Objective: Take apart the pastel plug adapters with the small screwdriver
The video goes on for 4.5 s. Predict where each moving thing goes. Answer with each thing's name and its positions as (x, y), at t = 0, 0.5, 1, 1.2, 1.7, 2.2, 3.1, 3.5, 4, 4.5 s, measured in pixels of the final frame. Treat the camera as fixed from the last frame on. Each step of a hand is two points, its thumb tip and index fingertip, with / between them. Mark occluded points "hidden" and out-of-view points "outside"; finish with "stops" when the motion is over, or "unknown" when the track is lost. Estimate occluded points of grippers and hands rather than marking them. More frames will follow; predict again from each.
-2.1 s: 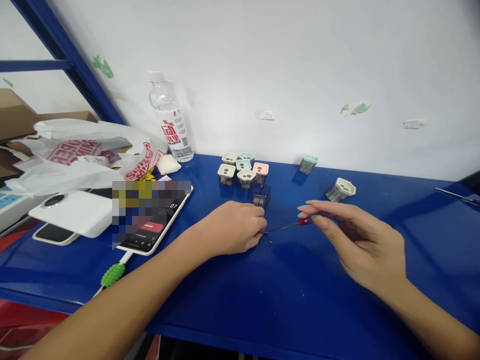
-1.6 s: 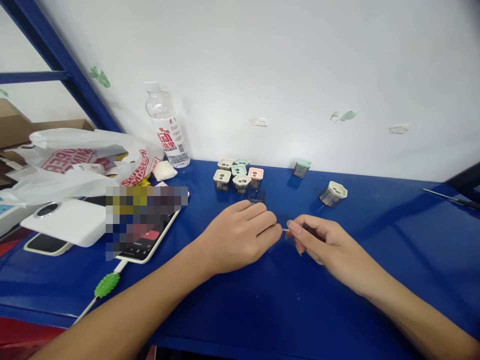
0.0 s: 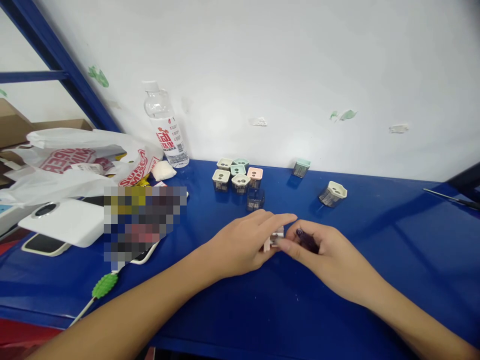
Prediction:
small screwdriver with red and purple handle: (305, 238) (311, 229) (295, 235) (297, 233) (311, 228) (311, 230) (308, 241) (308, 251) (303, 241) (304, 242)
pink adapter top: (274, 240) (255, 227) (254, 231) (254, 233) (255, 235) (256, 236) (264, 244) (267, 250) stops
left hand: (277, 244)/(292, 221) (263, 234)/(266, 221) (256, 234)/(266, 233) (256, 238)/(267, 235) (273, 245)/(271, 244) (275, 243)/(270, 244) (267, 253)/(283, 230) (271, 259)/(287, 234) (275, 261)/(288, 237) (279, 265)/(289, 237)
right hand: (281, 239)/(289, 251) (312, 221)/(301, 222) (302, 232)/(289, 230) (307, 228)/(292, 226) (331, 220)/(311, 217) (326, 226)/(311, 218) (316, 242)/(311, 223) (310, 261)/(308, 221) (318, 244)/(313, 195) (313, 240)/(299, 202)

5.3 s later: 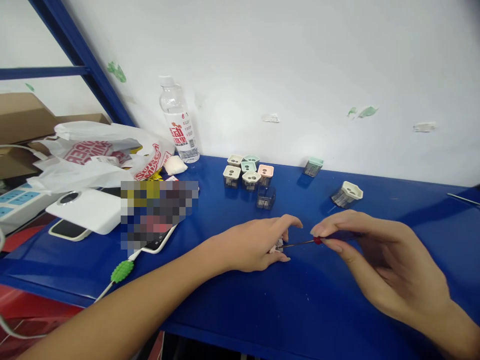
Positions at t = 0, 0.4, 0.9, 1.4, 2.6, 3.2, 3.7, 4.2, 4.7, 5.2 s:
small screwdriver with red and purple handle: (318, 240) (315, 240) (316, 237) (312, 239) (315, 249) (312, 240) (315, 248) (311, 241) (312, 243) (353, 212)
pink adapter top: (277, 246) (278, 245) (277, 247) (277, 246) (277, 246) (277, 246) (277, 245) (277, 246) (277, 246) (270, 209)
left hand: (290, 262)/(301, 232) (289, 263)/(302, 232) (290, 263)/(303, 231) (288, 264)/(303, 231) (288, 263)/(305, 227) (288, 263)/(305, 226) (289, 264)/(304, 224) (289, 264)/(304, 223) (288, 263)/(303, 225) (293, 231)/(276, 188)
right hand: (331, 243)/(329, 226) (327, 245)/(334, 230) (319, 241)/(330, 212) (328, 245)/(325, 209) (327, 254)/(323, 239) (338, 246)/(336, 218) (326, 251)/(328, 232) (331, 248)/(327, 213) (330, 245)/(317, 222) (364, 212)/(379, 181)

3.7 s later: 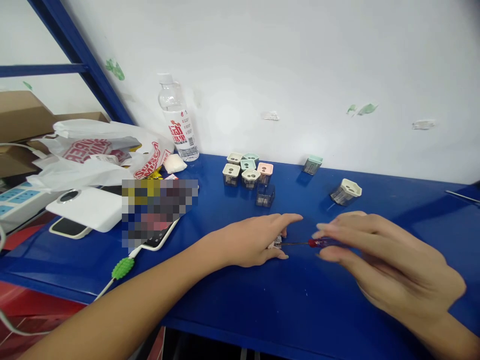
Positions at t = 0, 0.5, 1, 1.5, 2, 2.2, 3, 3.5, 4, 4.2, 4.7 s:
small screwdriver with red and purple handle: (313, 243) (309, 236) (310, 238) (351, 207) (370, 191) (390, 191) (397, 183) (401, 180) (360, 192) (345, 203) (335, 223)
pink adapter top: (276, 242) (276, 242) (276, 242) (269, 206) (270, 180) (270, 185) (270, 198) (266, 191) (263, 184) stops
cream adapter top: (351, 188) (351, 188) (351, 188) (351, 188) (351, 188) (351, 188) (351, 188) (351, 188) (347, 188) (325, 199) (299, 214)
smoky transparent adapter shell: (341, 197) (341, 197) (341, 197) (341, 197) (341, 197) (341, 197) (341, 197) (341, 197) (335, 196) (314, 206) (314, 220)
left hand: (288, 260)/(303, 220) (288, 260)/(303, 220) (287, 259)/(302, 222) (292, 228)/(275, 185) (286, 204)/(275, 177) (288, 208)/(280, 178) (284, 215)/(280, 196) (291, 207)/(282, 199) (279, 192)/(289, 177) (303, 208)/(307, 188) (308, 230)/(306, 210)
right hand: (324, 246)/(326, 227) (329, 243)/(325, 209) (328, 240)/(315, 217) (362, 208)/(376, 176) (379, 189)/(379, 164) (397, 182)/(395, 159) (400, 175)/(382, 158) (376, 174)/(370, 168) (334, 194)/(341, 191) (317, 209)/(318, 200) (307, 229)/(307, 219)

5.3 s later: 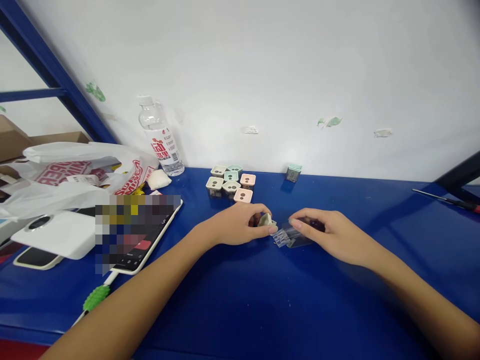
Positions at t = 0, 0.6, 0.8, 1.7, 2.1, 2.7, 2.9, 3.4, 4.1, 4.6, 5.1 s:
small screwdriver with red and purple handle: (315, 224) (331, 213) (329, 215) (316, 228) (319, 231) (325, 227) (321, 231) (320, 235) (316, 238) (316, 249) (324, 242)
cream adapter top: (266, 220) (268, 216) (268, 217) (266, 222) (260, 215) (268, 214) (271, 213) (274, 213) (272, 213) (274, 217) (283, 216)
smoky transparent adapter shell: (297, 236) (304, 218) (305, 218) (305, 213) stops
clear plastic insert: (280, 238) (280, 238) (280, 238) (294, 226) (293, 221) (295, 220) (292, 219) (291, 220) (287, 221) (290, 225) (296, 221)
left hand: (277, 230)/(273, 223) (270, 216)/(271, 202) (270, 213)/(271, 203) (271, 205)/(269, 219) (281, 211)/(265, 218) (270, 197)/(269, 217) (274, 199)/(270, 216) (277, 201)/(276, 216) (284, 205)/(281, 216) (282, 210)/(285, 215) (288, 218)/(288, 194)
right hand: (293, 223)/(288, 226) (310, 212)/(310, 207) (305, 213)/(305, 202) (290, 228)/(289, 226) (291, 225)/(299, 224) (293, 225)/(297, 224) (290, 223)/(298, 227) (290, 221)/(292, 231) (293, 224)/(295, 233) (290, 230)/(297, 253) (290, 227)/(310, 252)

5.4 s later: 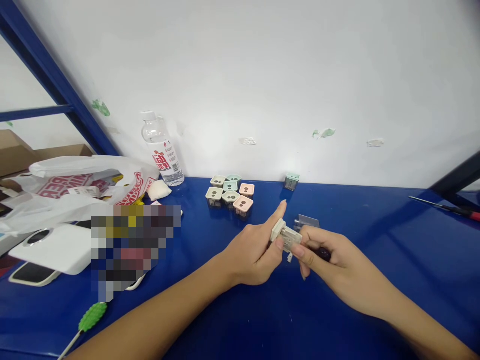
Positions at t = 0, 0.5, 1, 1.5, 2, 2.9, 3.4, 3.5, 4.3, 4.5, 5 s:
small screwdriver with red and purple handle: (323, 253) (324, 251) (333, 234) (315, 236) (318, 237) (324, 235) (313, 244) (311, 246) (314, 224) (312, 225) (316, 226)
cream adapter top: (281, 232) (283, 230) (264, 224) (265, 246) (268, 242) (274, 235) (281, 245) (281, 246) (267, 240) (269, 244) (272, 249)
clear plastic insert: (292, 238) (294, 236) (272, 224) (268, 245) (272, 242) (280, 235) (286, 243) (287, 243) (270, 239) (271, 243) (274, 249)
small metal blade: (290, 257) (290, 257) (290, 257) (290, 257) (292, 254) (296, 234) (294, 242) (294, 243) (291, 255) stops
left hand: (285, 240)/(285, 203) (288, 242)/(292, 209) (272, 235)/(272, 221) (287, 262)/(274, 251) (285, 264)/(289, 256) (294, 255)/(298, 210) (287, 249)/(301, 231) (287, 251)/(303, 234) (276, 247)/(281, 241) (276, 251)/(280, 250) (290, 256)/(289, 252)
right hand: (290, 245)/(304, 270) (291, 242)/(308, 268) (333, 205)/(311, 218) (315, 212)/(313, 237) (319, 211)/(316, 238) (296, 234)/(305, 248) (284, 250)/(306, 261) (281, 251)/(307, 261) (314, 209)/(311, 225) (313, 210)/(309, 224) (324, 209)/(311, 224)

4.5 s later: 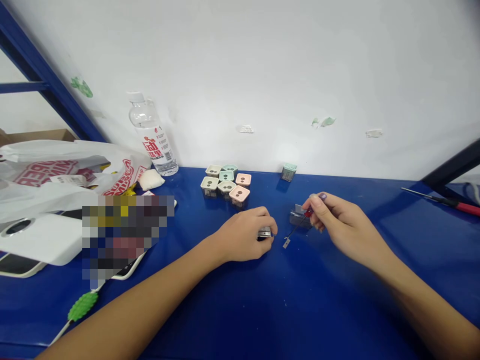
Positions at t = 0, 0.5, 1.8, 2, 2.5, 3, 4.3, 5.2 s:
small screwdriver with red and purple handle: (308, 213) (313, 214) (308, 227) (313, 224) (308, 230) (306, 236) (300, 234) (307, 228)
left hand: (271, 239)/(275, 239) (285, 244)/(284, 241) (282, 244)/(279, 246) (286, 247)/(282, 237) (279, 249)/(281, 231) (283, 252)/(284, 230) (286, 250)/(283, 228) (273, 242)/(276, 237)
right hand: (310, 198)/(305, 213) (322, 196)/(308, 212) (314, 223)/(303, 223) (320, 222)/(313, 219) (316, 229)/(307, 226) (305, 247)/(303, 216) (316, 234)/(308, 201) (315, 222)/(298, 204)

